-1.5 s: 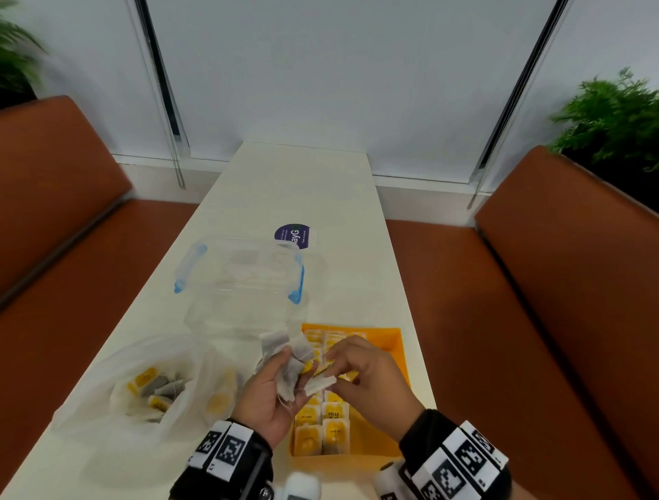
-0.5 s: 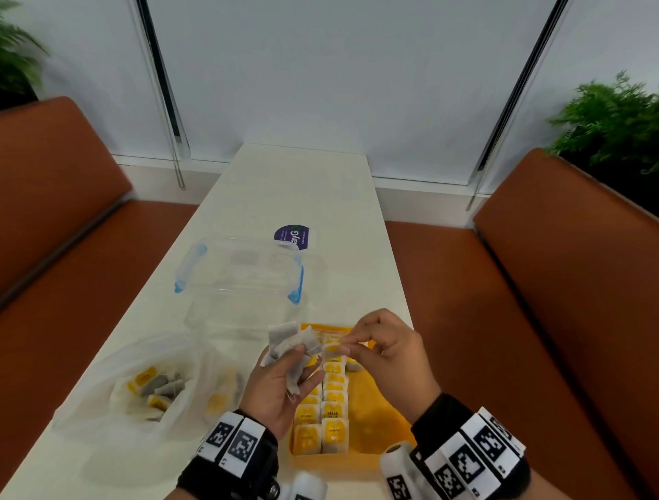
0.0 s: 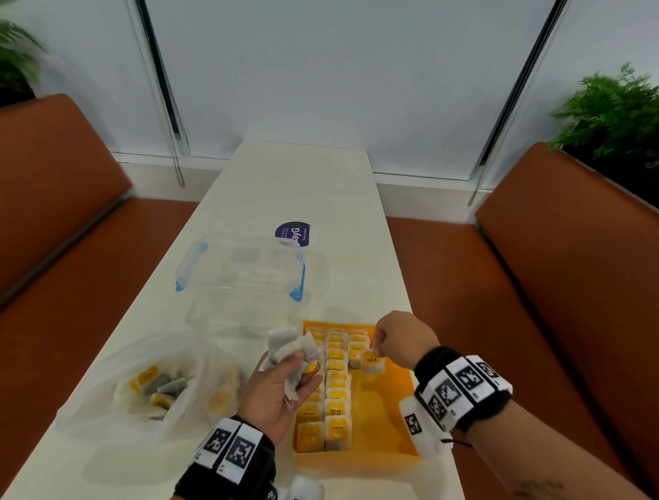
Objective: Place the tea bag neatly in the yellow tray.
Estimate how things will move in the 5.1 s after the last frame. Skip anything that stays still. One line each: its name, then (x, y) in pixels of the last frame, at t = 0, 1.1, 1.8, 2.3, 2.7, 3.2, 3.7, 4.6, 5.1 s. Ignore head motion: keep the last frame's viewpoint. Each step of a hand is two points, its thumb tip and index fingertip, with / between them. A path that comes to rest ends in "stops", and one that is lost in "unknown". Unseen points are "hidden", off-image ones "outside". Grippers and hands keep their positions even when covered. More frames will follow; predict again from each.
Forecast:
bunch of tea bags: (292, 354) (311, 360) (314, 364) (309, 363) (309, 362) (317, 361) (300, 366) (309, 363) (315, 368)
tea bag with yellow tag: (373, 362) (359, 367) hidden hidden hidden hidden hidden hidden hidden
tea bag with yellow tag: hidden hidden (339, 359) (333, 360) (335, 363) (346, 372) (365, 381) (363, 371) hidden
left hand: (304, 355)/(303, 340) (321, 353)/(327, 347) (322, 344)/(334, 345) (314, 341)/(322, 340) (341, 362)/(326, 350) (342, 384)/(340, 353) (325, 370)/(315, 352) (321, 354)/(329, 349) (325, 357)/(332, 353)
right hand: (380, 343)/(377, 354) (341, 344)/(349, 338) (335, 376)/(333, 354) (340, 373)/(338, 378) (339, 380)/(336, 384) (343, 365)/(339, 349) (374, 357)/(375, 366) (345, 345)/(354, 349) (347, 355)/(354, 363)

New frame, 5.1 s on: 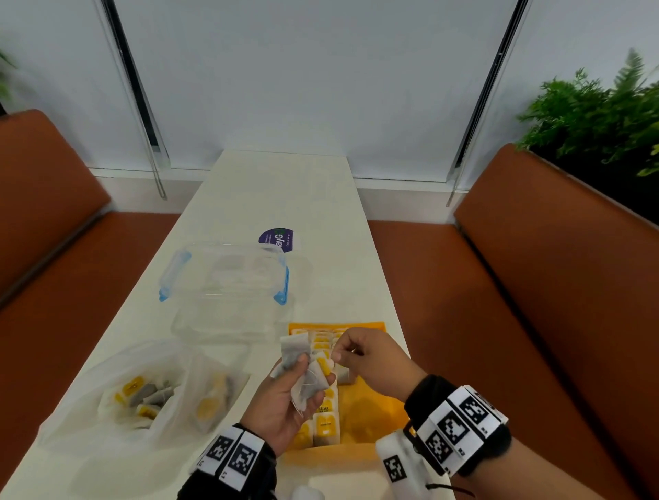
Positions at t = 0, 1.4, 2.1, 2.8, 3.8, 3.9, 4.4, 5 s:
bunch of tea bags: (300, 366) (294, 363) (289, 365) (291, 364) (285, 368) (288, 369) (292, 378) (314, 386)
tea bag with yellow tag: (321, 369) (327, 380) (351, 377) (348, 372) hidden hidden hidden hidden
tea bag with yellow tag: hidden hidden hidden (317, 375) (359, 368) (360, 388) (348, 384) (351, 390)
left hand: (309, 355)/(316, 351) (327, 377)/(320, 353) (308, 365)/(307, 353) (308, 359)/(313, 353) (294, 352)/(301, 351) (297, 355)/(303, 353) (299, 362)/(307, 361) (336, 372)/(339, 363)
right hand: (331, 352)/(337, 358) (338, 358)/(339, 353) (358, 366)/(358, 362) (343, 331)/(352, 331) (365, 350)/(354, 355) (362, 370)/(357, 372) (348, 368)/(359, 365) (323, 366)/(328, 355)

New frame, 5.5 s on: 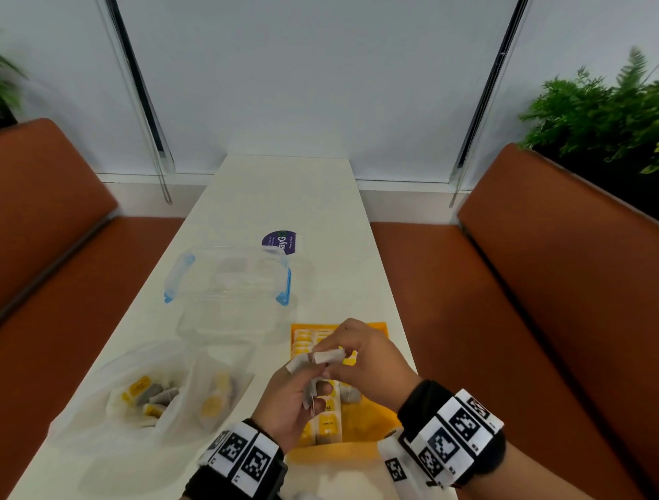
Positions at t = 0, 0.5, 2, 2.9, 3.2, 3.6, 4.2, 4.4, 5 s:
bunch of tea bags: (304, 375) (300, 361) (294, 368) (306, 361) (308, 358) (283, 362) (285, 362) (286, 362) (309, 375)
tea bag with yellow tag: (328, 357) (330, 376) (350, 414) (356, 391) (356, 391) hidden hidden hidden hidden
tea bag with yellow tag: hidden hidden hidden (342, 364) (336, 361) (357, 397) (350, 396) stops
left hand: (336, 362)/(334, 365) (321, 367)/(319, 347) (308, 371)/(310, 356) (341, 380)/(332, 352) (346, 378)/(327, 352) (302, 367)/(297, 352) (303, 368)/(299, 352) (302, 367)/(299, 351) (322, 355)/(337, 356)
right hand: (319, 369)/(309, 352) (329, 393)/(327, 393) (362, 391)/(365, 396) (360, 360)/(352, 363) (347, 362)/(349, 348) (361, 382)/(365, 381) (359, 390)/(359, 378) (359, 384)/(359, 373) (333, 357)/(336, 359)

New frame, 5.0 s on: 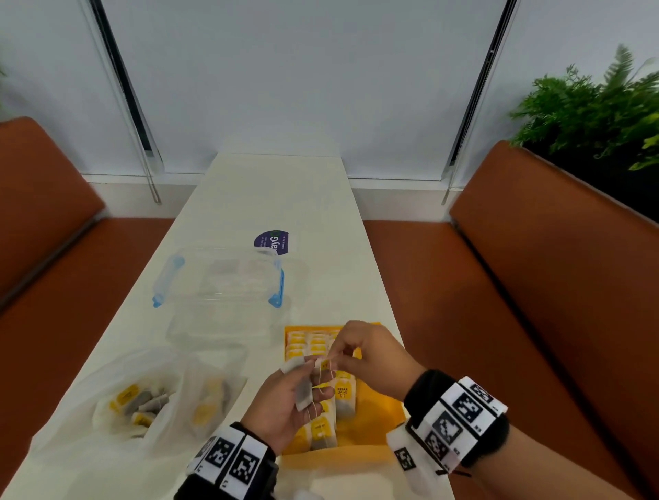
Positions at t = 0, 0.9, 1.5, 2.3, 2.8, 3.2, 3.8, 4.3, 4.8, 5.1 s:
tea bag with yellow tag: (323, 369) (318, 398) (316, 384) (351, 415) stops
tea bag with yellow tag: hidden (286, 399) (288, 389) (295, 389) (297, 390) (295, 390) (297, 389) (330, 387) (337, 385) (348, 386)
left hand: (317, 359)/(332, 359) (285, 367)/(308, 374) (296, 384)/(312, 374) (306, 388)/(303, 375) (315, 388)/(306, 374) (307, 386)/(304, 374) (307, 386)/(306, 374) (346, 394)/(328, 371) (327, 364)/(329, 362) (353, 377)/(352, 371)
right hand: (328, 360)/(330, 362) (351, 378)/(362, 378) (329, 383)/(342, 383) (357, 406)/(361, 384) (363, 414)/(372, 416) (363, 401)/(348, 399) (357, 391)/(348, 388) (327, 379)/(334, 374) (361, 395)/(350, 396) (346, 387)/(350, 369)

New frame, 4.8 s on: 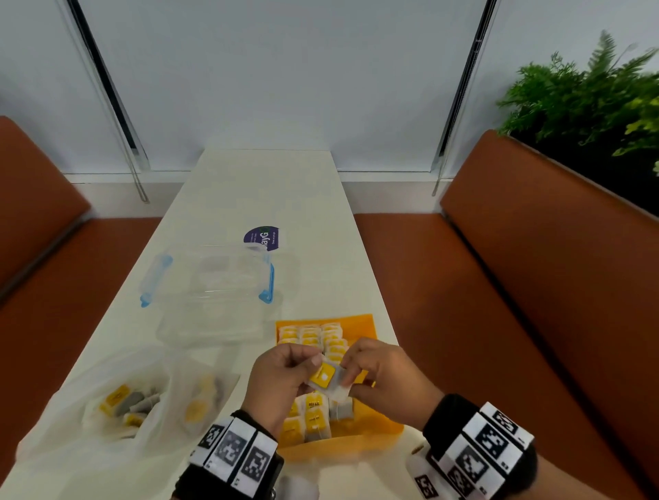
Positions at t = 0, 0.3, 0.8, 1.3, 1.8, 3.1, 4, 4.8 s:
tea bag with yellow tag: (328, 377) (339, 378) (342, 367) (367, 399) (341, 406) stops
translucent white plastic bag: (124, 407) (124, 407) (124, 407) (124, 407) (124, 407) (124, 407) (129, 423) (145, 415)
left hand: (318, 357)/(319, 355) (343, 369)/(341, 362) (336, 364)/(336, 367) (323, 360)/(328, 354) (299, 381)/(305, 378) (275, 379)/(287, 371) (77, 409)/(71, 414) (85, 411)/(89, 401)
right hand: (352, 386)/(341, 387) (337, 379)/(339, 361) (349, 362)/(351, 364) (364, 378)/(363, 386) (346, 387)/(356, 392) (346, 366)/(349, 362) (126, 438)/(123, 434) (125, 427)/(141, 417)

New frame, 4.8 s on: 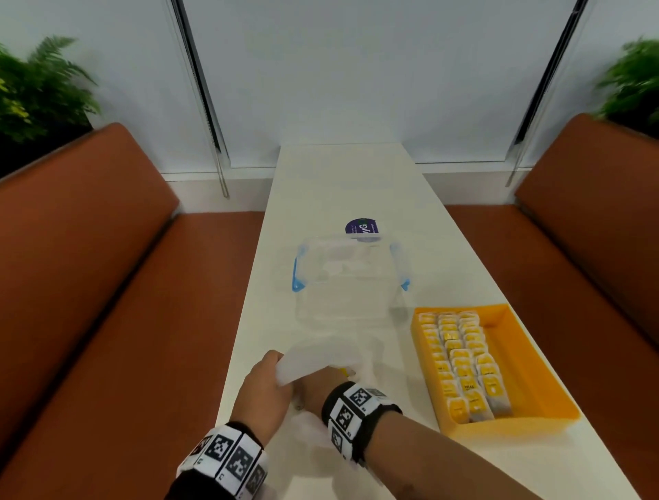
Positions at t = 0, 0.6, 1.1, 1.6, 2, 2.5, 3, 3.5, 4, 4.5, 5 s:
translucent white plastic bag: (319, 387) (321, 376) (301, 378) stops
bunch of tea bags: hidden (344, 361) (438, 345) (466, 356) (478, 351) (476, 349) (451, 363) (446, 366) (468, 363) (473, 369) (467, 365)
tea bag with yellow tag: hidden hidden hidden (479, 330) (495, 331) (505, 332) (502, 401) (489, 396) (538, 396) stops
left hand: (289, 379)/(294, 370) (283, 372)/(275, 342) (433, 311)/(444, 306) (464, 325)/(468, 318) (499, 341)/(479, 323) (498, 356)/(485, 324) (461, 355)/(450, 339) (458, 358)/(449, 343) (463, 338)/(475, 341) (480, 344)/(492, 347) (486, 355)/(476, 342)
right hand: (300, 397)/(304, 389) (336, 382)/(328, 361) (430, 360)/(408, 304) (492, 324)/(513, 324) (502, 332)/(501, 333) (510, 336)/(521, 329) (523, 389)/(517, 396) (499, 389)/(507, 388) (506, 348)/(514, 337) (493, 350)/(509, 349) (505, 372)/(487, 340)

